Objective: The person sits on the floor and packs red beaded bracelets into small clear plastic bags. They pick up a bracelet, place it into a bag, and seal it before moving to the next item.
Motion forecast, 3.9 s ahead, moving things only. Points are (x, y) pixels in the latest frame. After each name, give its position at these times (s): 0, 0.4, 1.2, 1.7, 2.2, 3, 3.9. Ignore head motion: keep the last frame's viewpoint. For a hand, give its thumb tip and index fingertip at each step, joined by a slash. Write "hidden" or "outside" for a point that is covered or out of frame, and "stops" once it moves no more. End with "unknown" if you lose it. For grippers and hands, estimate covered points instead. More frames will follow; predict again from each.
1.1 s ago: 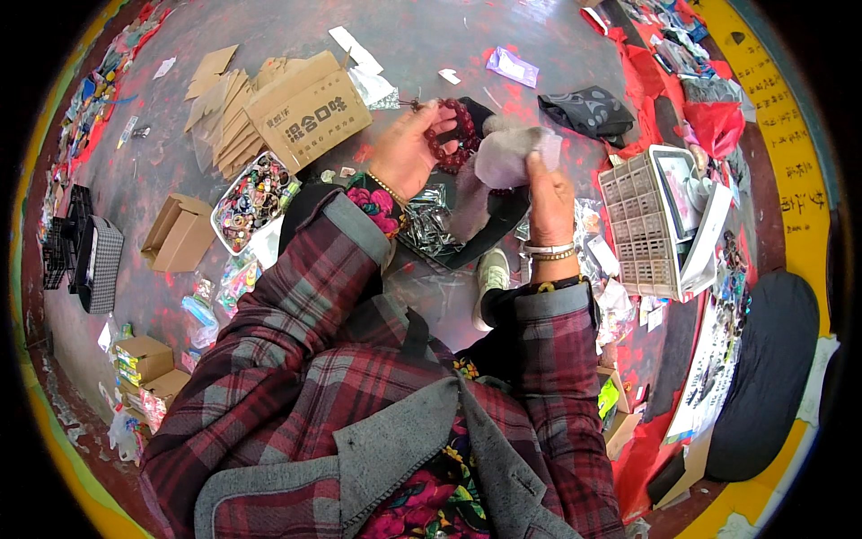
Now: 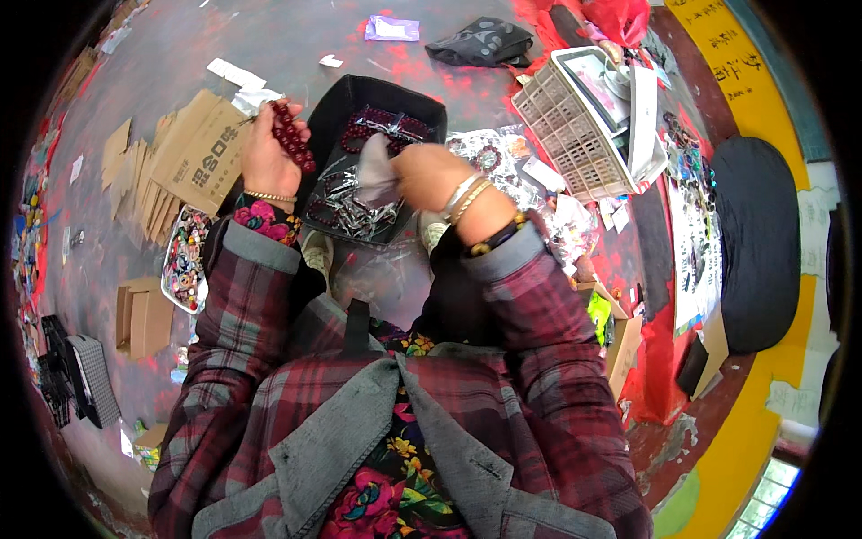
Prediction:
dark red beaded bracelet: (292, 136) (310, 141) (318, 143) (349, 141) (378, 157) (415, 191) (422, 200)
pale gray cloth: (377, 172) (405, 154) (392, 230) (394, 235) (394, 235) (394, 235) hidden
left hand: (263, 107)/(283, 104) (289, 108)/(309, 108) (300, 109)/(323, 111) (320, 105)/(350, 96) (371, 120)/(389, 122) (252, 177)/(266, 167) (264, 320)/(268, 320)
right hand: (398, 183)/(403, 180) (416, 155)/(408, 142) (384, 240)/(388, 210) (384, 141)/(385, 124) (360, 173)/(360, 148) (406, 178)/(409, 176) (407, 173)/(408, 181)

